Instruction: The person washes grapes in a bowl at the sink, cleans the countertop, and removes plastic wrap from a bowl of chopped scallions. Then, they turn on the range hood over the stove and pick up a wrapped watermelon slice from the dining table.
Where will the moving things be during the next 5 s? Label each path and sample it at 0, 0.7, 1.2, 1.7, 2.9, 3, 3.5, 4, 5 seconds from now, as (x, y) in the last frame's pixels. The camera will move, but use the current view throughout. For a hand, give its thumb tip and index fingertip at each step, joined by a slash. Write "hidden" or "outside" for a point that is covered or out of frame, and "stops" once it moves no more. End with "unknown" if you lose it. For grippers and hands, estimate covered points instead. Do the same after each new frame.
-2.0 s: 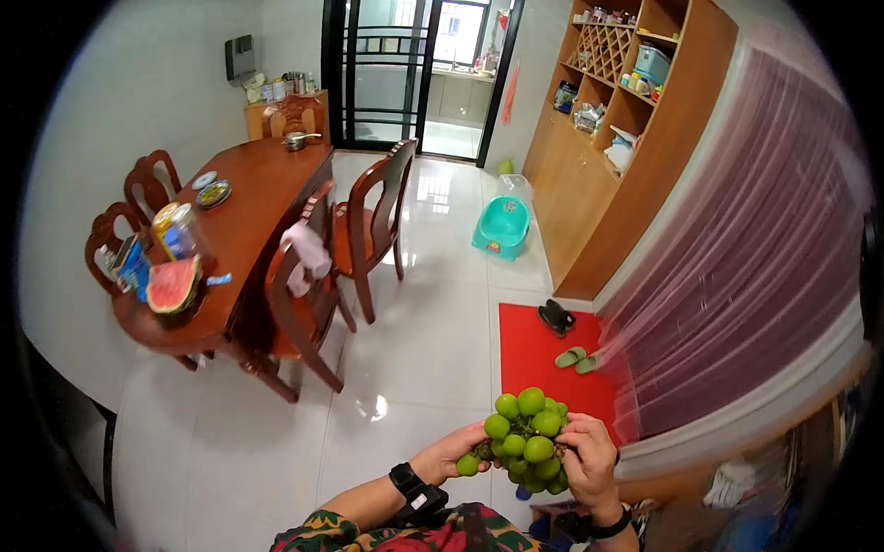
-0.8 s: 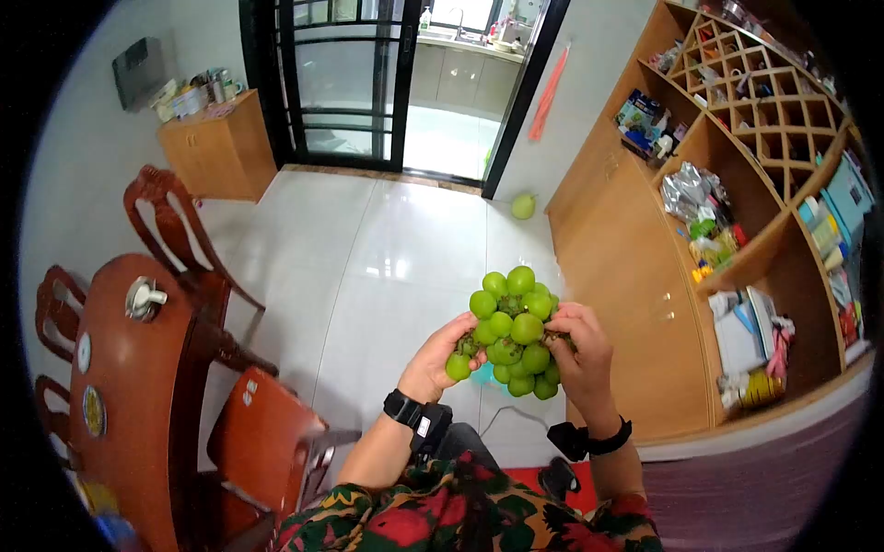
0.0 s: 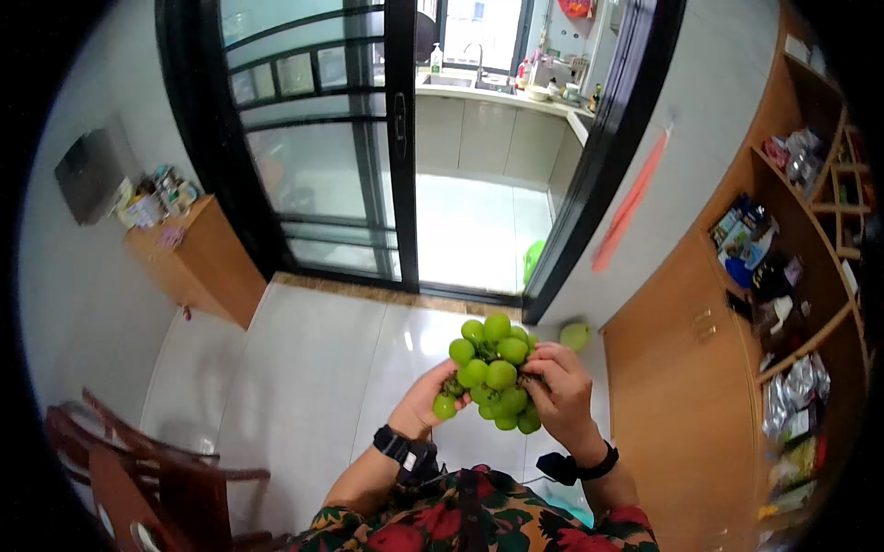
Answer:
bunch of green grapes: (495, 370) (509, 145) (515, 102) (531, 80) (548, 75) (548, 74) (541, 79) (543, 82) (518, 73)
large cream bowl: (539, 92) (539, 92) (539, 92) (539, 92) (539, 92) (539, 92) (539, 92) (539, 92) (516, 85)
left hand: (458, 358)/(475, 366) (490, 152)/(497, 155) (501, 107)/(507, 109) (520, 84)/(525, 87) (540, 94)/(542, 92) (541, 94)/(543, 92) (522, 76)/(524, 80) (527, 87)/(526, 86) (510, 83)/(506, 82)
right hand: (532, 376)/(535, 368) (529, 138)/(528, 132) (528, 97)/(528, 93) (540, 75)/(540, 72) (555, 77)/(555, 74) (555, 75)/(555, 73) (548, 80)/(548, 78) (549, 83)/(550, 82) (523, 73)/(524, 73)

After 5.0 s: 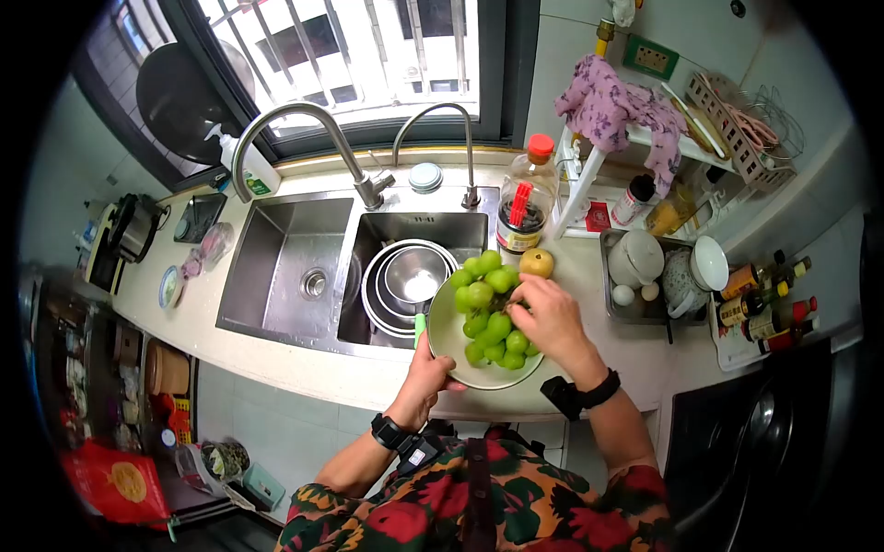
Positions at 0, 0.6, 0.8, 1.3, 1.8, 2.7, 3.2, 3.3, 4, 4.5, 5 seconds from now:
bunch of green grapes: (490, 309) (527, 321) (531, 323) (535, 328) (534, 335) (548, 339) (580, 311) (583, 308) (579, 305) (549, 311) (538, 330)
large cream bowl: (485, 331) (520, 335) (521, 336) (521, 335) (525, 339) (525, 339) (522, 344) (522, 345) (522, 354) (525, 354) (516, 355)
left hand: (453, 361)/(443, 322) (481, 357)/(482, 326) (481, 358)/(482, 326) (480, 358)/(483, 324) (489, 328)/(503, 305) (512, 343)/(542, 314) (513, 367)/(524, 343) (520, 369)/(528, 342) (514, 377)/(541, 373) (533, 401)/(535, 378) (507, 396)/(516, 377)
right hand: (518, 304)/(520, 298) (564, 313)/(558, 311) (567, 317)/(560, 311) (584, 311)/(589, 302) (584, 316)/(581, 311) (590, 325)/(590, 321) (636, 298)/(637, 293) (636, 297)/(637, 291) (626, 292)/(626, 285) (585, 298)/(585, 292) (586, 327)/(586, 321)

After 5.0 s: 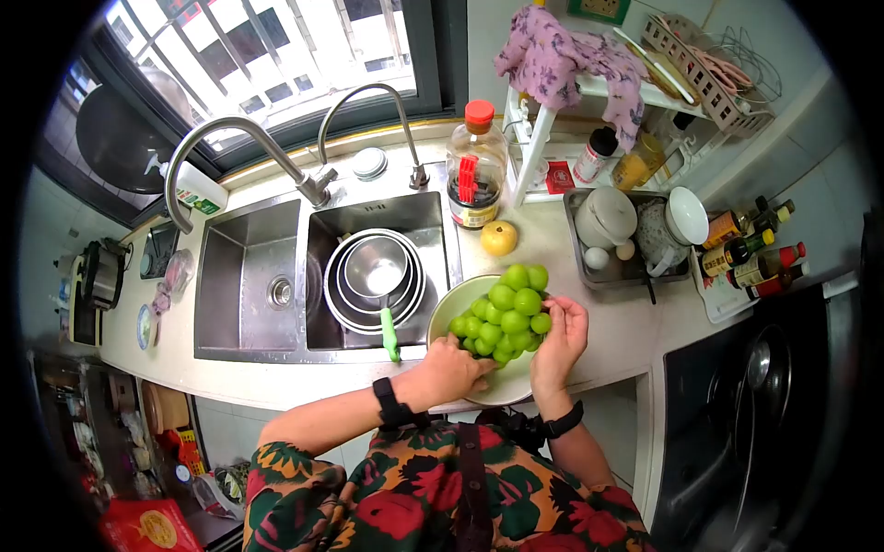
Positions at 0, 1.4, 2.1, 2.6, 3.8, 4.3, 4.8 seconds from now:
bunch of green grapes: (506, 315) (500, 333) (508, 314) (509, 331) (510, 309) stops
large cream bowl: (489, 341) (485, 338) (496, 317) stops
white jar lid: (609, 215) (609, 215) (609, 215) (609, 215) (598, 275) (580, 324) (579, 322)
left hand: (486, 385)/(492, 363) (442, 344)/(445, 320) (452, 319)/(445, 285) (557, 302)/(568, 281) (494, 266)/(490, 259) (532, 280)/(521, 264) (471, 290)/(458, 273)
right hand: (558, 304)/(557, 298) (548, 357)/(554, 340) (543, 332)/(563, 298) (538, 355)/(543, 348) (613, 280)/(613, 272) (584, 327)/(582, 318) (591, 210)/(597, 201)

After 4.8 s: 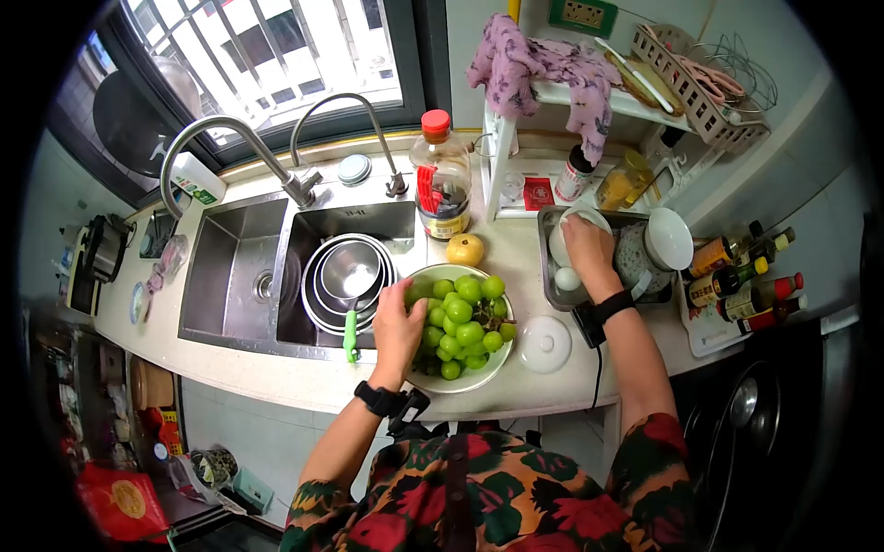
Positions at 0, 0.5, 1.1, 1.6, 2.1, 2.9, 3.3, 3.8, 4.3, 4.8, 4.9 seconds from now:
white jar lid: (543, 344) (543, 344) (543, 344) (543, 344) (543, 344) (543, 344) (543, 344) (540, 342) (539, 380) stops
white spoon: (589, 236) (588, 235) (584, 234) (593, 235) (459, 307) (592, 244) stops
left hand: (422, 299)/(411, 281) (470, 311)/(464, 294) (469, 312)/(465, 294) (467, 310)/(463, 291) (419, 297)/(431, 296) (428, 305)/(434, 295) (446, 339)/(437, 302) (464, 351)/(445, 300) (426, 328)/(426, 315) (425, 314)/(427, 305) (424, 312)/(428, 303)
right hand: (563, 228)/(570, 220) (608, 245)/(608, 239) (601, 242)/(598, 233) (620, 248)/(616, 241) (526, 311)/(518, 301) (613, 257)/(613, 248) (608, 262)/(618, 253) (545, 346)/(548, 334) (562, 298)/(560, 298) (570, 312)/(575, 295) (558, 325)/(562, 300)

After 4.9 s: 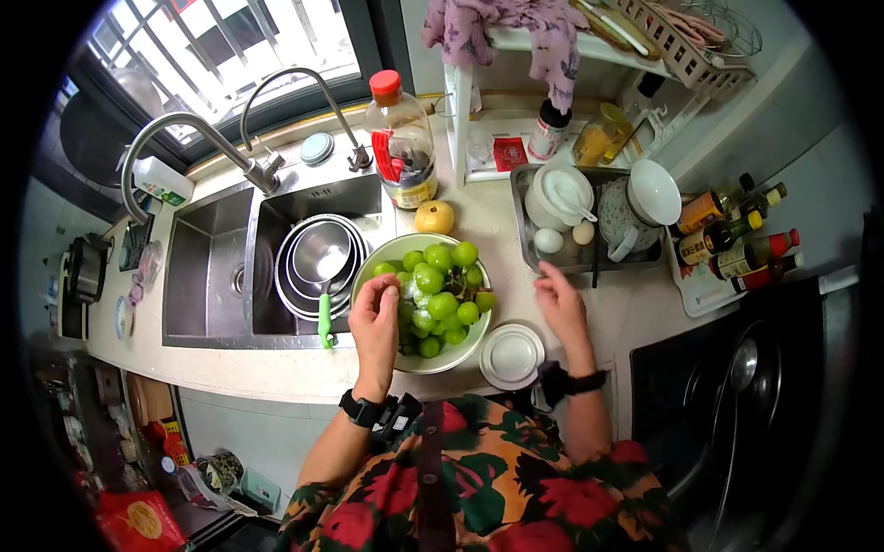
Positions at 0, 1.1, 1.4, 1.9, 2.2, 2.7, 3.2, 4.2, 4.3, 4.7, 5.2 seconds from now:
bunch of green grapes: (437, 297) (437, 297) (437, 297) (437, 297) (437, 297) (437, 297) (354, 273) (309, 234) (312, 234) (326, 240) (331, 236)
large cream bowl: (421, 304) (421, 304) (421, 304) (421, 304) (421, 304) (419, 303) (325, 280) (296, 238) (298, 237) (310, 242) (312, 241)
white jar lid: (511, 356) (546, 186) (542, 184) (526, 177) (534, 172) stops
left hand: (392, 287)/(396, 278) (387, 299)/(390, 286) (390, 301)/(393, 290) (376, 295)/(382, 283) (365, 293)/(367, 276) (374, 323)/(367, 323) (305, 326)/(321, 325) (287, 277)/(296, 279) (289, 276)/(297, 277) (295, 275)/(302, 279) (269, 230)/(272, 224)
right hand: (541, 290)/(544, 264) (561, 188)/(553, 168) (556, 176)/(544, 159) (535, 164)/(527, 165) (522, 179)/(512, 160) (502, 296)/(492, 288) (404, 255)/(399, 242) (346, 190)/(353, 174) (348, 209)/(359, 191) (344, 261)/(351, 248) (341, 263)/(349, 247)

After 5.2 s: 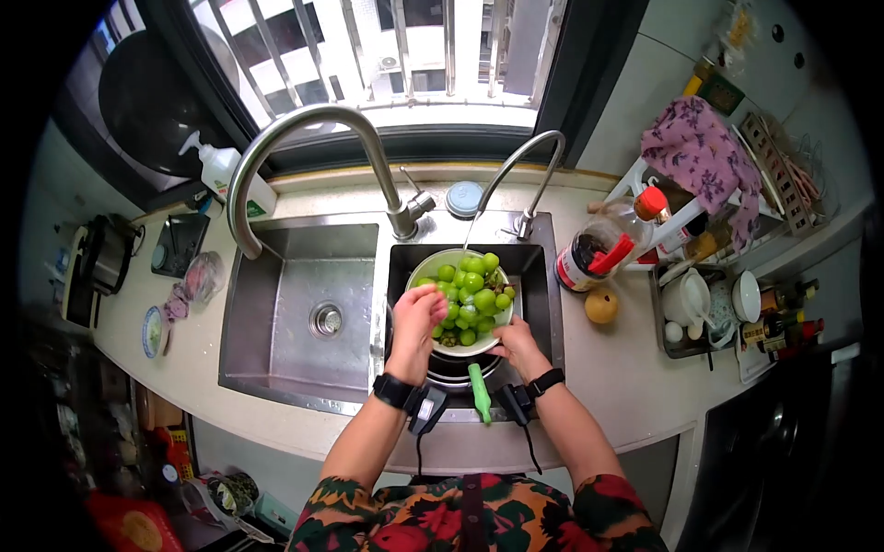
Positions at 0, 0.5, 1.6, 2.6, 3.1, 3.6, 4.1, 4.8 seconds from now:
bunch of green grapes: (468, 297) (481, 299) (459, 294) (458, 293) (461, 296) (467, 302) (456, 302) (449, 298)
left hand: (436, 292)/(435, 285) (469, 263)/(475, 252) (465, 304)/(446, 257) (461, 297)/(449, 253) (466, 306)/(449, 256) (461, 307)/(450, 266) (442, 307)/(435, 281) (453, 344)/(454, 342)
right hand: (493, 331)/(495, 314) (499, 332)/(498, 315) (483, 321)/(488, 298) (482, 321)/(491, 304) (489, 322)/(500, 309) (501, 324)/(509, 312) (500, 319)/(504, 307) (500, 314)/(501, 304)

